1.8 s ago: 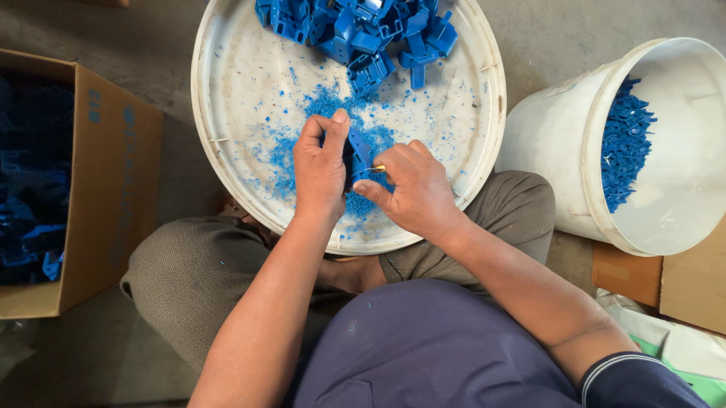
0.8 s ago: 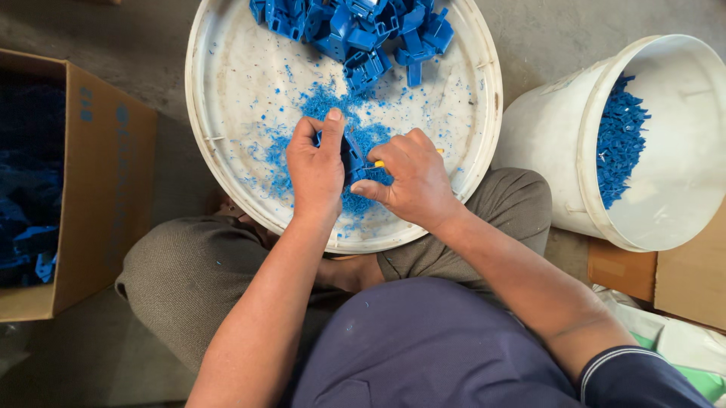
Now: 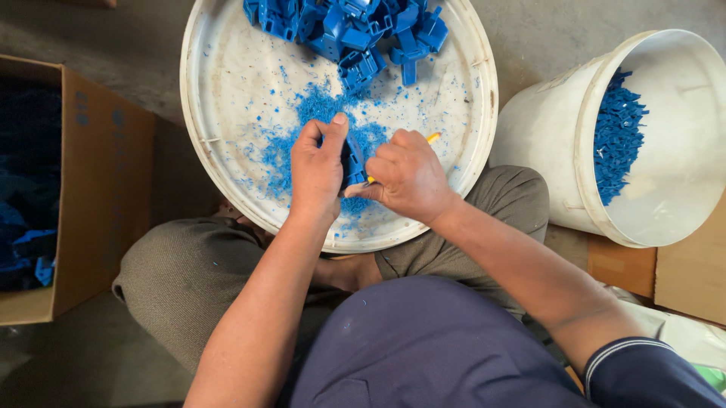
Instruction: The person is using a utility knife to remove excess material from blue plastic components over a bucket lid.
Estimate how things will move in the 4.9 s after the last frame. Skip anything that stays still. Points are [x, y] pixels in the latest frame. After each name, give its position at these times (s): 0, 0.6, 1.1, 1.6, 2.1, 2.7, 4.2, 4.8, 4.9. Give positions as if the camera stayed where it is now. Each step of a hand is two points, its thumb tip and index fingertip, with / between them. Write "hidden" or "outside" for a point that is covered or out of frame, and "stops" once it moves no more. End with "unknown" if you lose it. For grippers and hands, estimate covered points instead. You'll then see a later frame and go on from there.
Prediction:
blue plastic component: [351, 160] [353, 157] [347, 180] [329, 171] [351, 152] [309, 106] [329, 114] stops
yellow utility knife: [396, 162] [389, 180] [383, 185] [388, 156] [386, 146] [386, 192] [354, 143] [352, 143] [348, 149]
left hand: [339, 117]/[334, 144] [334, 117]/[336, 139] [346, 139]/[348, 152] [324, 140]/[325, 152] [319, 115]/[341, 128] [302, 69]/[293, 72] [318, 86]/[310, 101] stops
right hand: [348, 202]/[386, 181] [358, 192]/[386, 179] [372, 193]/[364, 178] [369, 177]/[379, 152] [368, 151]/[360, 137] [378, 159]/[348, 160] [347, 150]/[345, 144] [347, 152]/[349, 151] [347, 157]/[347, 154]

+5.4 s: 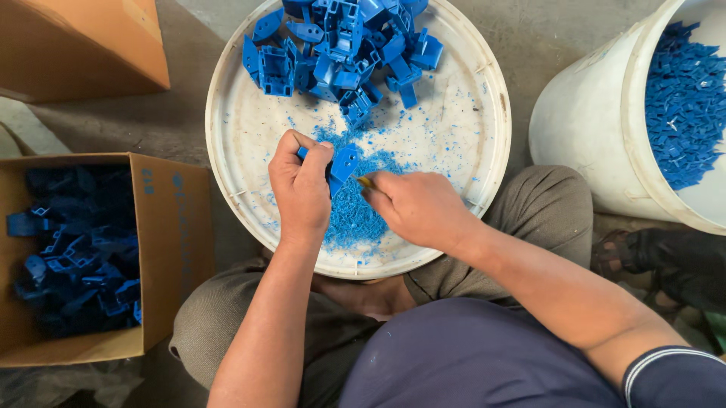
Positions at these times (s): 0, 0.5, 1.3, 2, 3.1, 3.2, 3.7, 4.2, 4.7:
blue plastic component: [338, 165] [340, 162] [333, 172] [339, 173] [351, 158] [353, 164] [341, 181] [349, 188] [350, 182]
yellow utility knife: [371, 185] [365, 200] [365, 191] [362, 198] [388, 145] [387, 145] [379, 193] [378, 195] [374, 190]
left hand: [325, 143]/[317, 161] [325, 141]/[319, 152] [321, 149]/[315, 157] [325, 155]/[318, 163] [364, 173]/[361, 144] [375, 184]/[364, 148] [374, 220]/[355, 164] [374, 224]/[368, 175] [386, 206]/[363, 169]
right hand: [368, 196]/[373, 191] [362, 215]/[362, 204] [365, 203]/[380, 206] [359, 210]/[357, 207] [378, 158]/[381, 168] [381, 157]/[382, 164] [386, 203]/[379, 186] [377, 208]/[383, 192] [383, 201]/[380, 183]

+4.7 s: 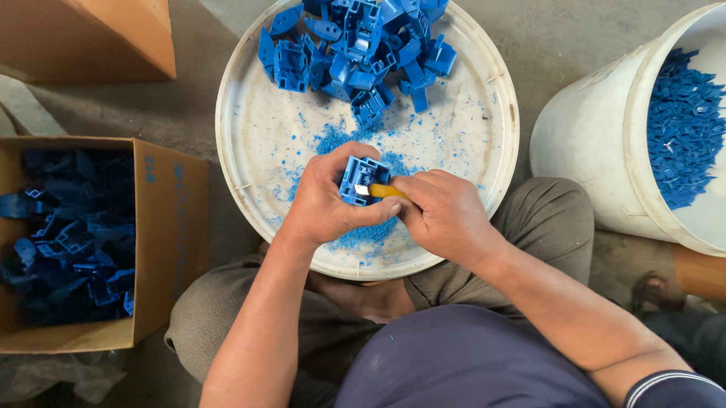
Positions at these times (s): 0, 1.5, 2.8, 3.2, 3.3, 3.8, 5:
left hand: [398, 208]/[378, 169] [401, 209]/[378, 164] [401, 200]/[377, 165] [388, 196]/[371, 158] [386, 196]/[374, 160] [385, 196]/[378, 166] [411, 198]/[377, 160]
right hand: [395, 203]/[394, 184] [400, 200]/[398, 184] [399, 193]/[393, 179] [404, 185]/[401, 191] [401, 186]/[400, 186] [398, 188]/[402, 191] [408, 187]/[402, 192]

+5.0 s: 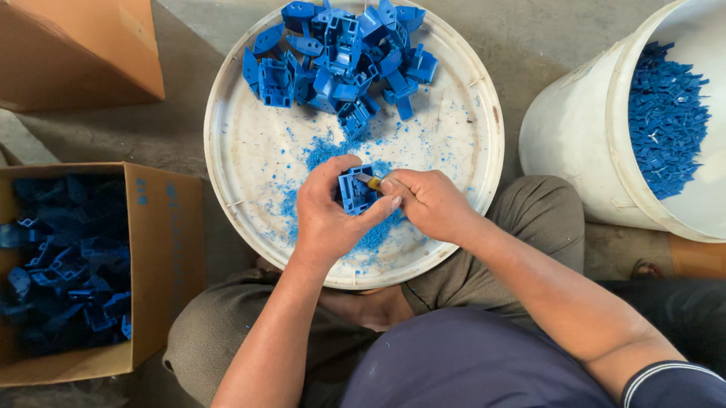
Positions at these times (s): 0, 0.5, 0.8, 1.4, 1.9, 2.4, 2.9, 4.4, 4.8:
right hand: [392, 189]/[387, 195] [390, 192]/[388, 196] [388, 192]/[384, 199] [389, 194]/[381, 195] [386, 198]/[388, 204] [389, 189]/[382, 179] [392, 194]/[383, 179] [387, 197]/[379, 184] [387, 199]/[380, 176]

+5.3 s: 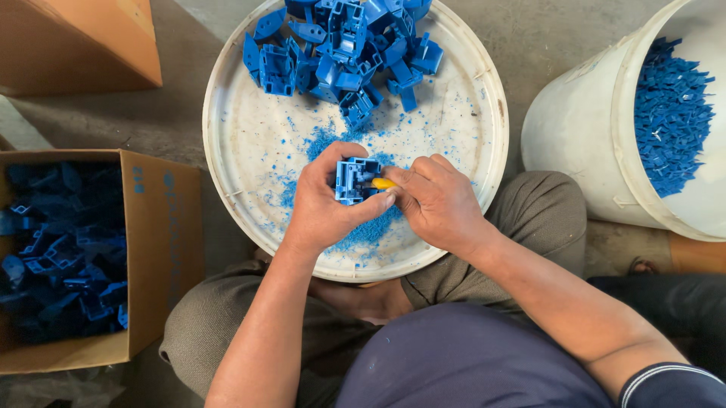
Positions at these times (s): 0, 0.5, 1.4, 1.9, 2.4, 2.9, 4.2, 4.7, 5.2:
blue plastic component: [357, 180] [358, 181] [363, 187] [365, 193] [365, 196] [365, 194] [372, 211] [383, 213] [382, 215]
yellow utility knife: [386, 184] [386, 184] [385, 190] [386, 200] [384, 199] [388, 205] [413, 210] [413, 217] [410, 219]
left hand: [392, 199]/[370, 167] [393, 198]/[370, 168] [395, 205]/[373, 171] [390, 221]/[380, 177] [385, 219]/[377, 179] [385, 220]/[380, 181] [414, 237]/[373, 187] [425, 238]/[387, 196] [423, 241]/[387, 200]
right hand: [393, 197]/[386, 171] [394, 196]/[387, 172] [395, 199]/[395, 202] [392, 204]/[394, 206] [390, 204]/[395, 205] [390, 216]/[390, 203] [413, 217]/[407, 205] [418, 223]/[415, 208] [418, 226]/[412, 211]

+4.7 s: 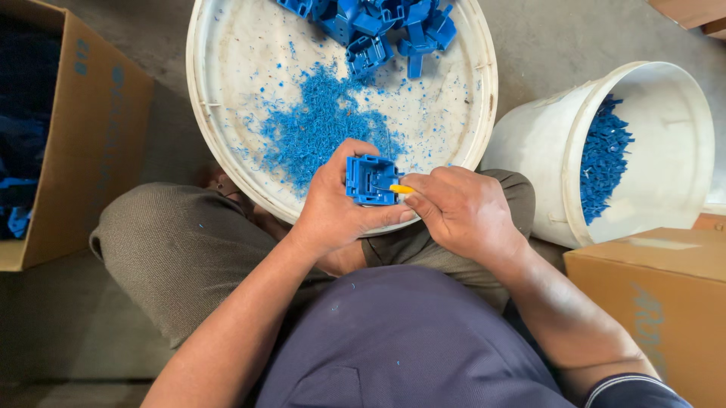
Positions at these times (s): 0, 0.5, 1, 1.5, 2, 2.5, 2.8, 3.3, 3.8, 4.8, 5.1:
blue plastic component: [372, 180] [370, 183] [339, 191] [281, 172] [324, 188] [300, 159] [334, 165] [310, 165] [350, 180] [310, 163] [323, 159]
yellow utility knife: [403, 189] [398, 191] [375, 199] [422, 175] [375, 168] [677, 180] outside [401, 117] [372, 160] [358, 139] [370, 161]
left hand: [411, 212]/[379, 164] [407, 215]/[378, 169] [364, 227]/[354, 175] [302, 198]/[287, 157] [308, 196]/[293, 166] [299, 164]/[291, 153] [332, 169]/[327, 162] [312, 169]/[304, 158] [336, 179]/[339, 171] [302, 143]/[308, 128] [326, 139]/[328, 131]
right hand: [407, 196]/[405, 181] [405, 200]/[402, 183] [387, 215]/[388, 209] [413, 190]/[399, 179] [364, 188]/[364, 169] outside outside [385, 146]/[386, 111] [359, 173]/[355, 169] [345, 154]/[336, 148] [374, 169]/[363, 146]

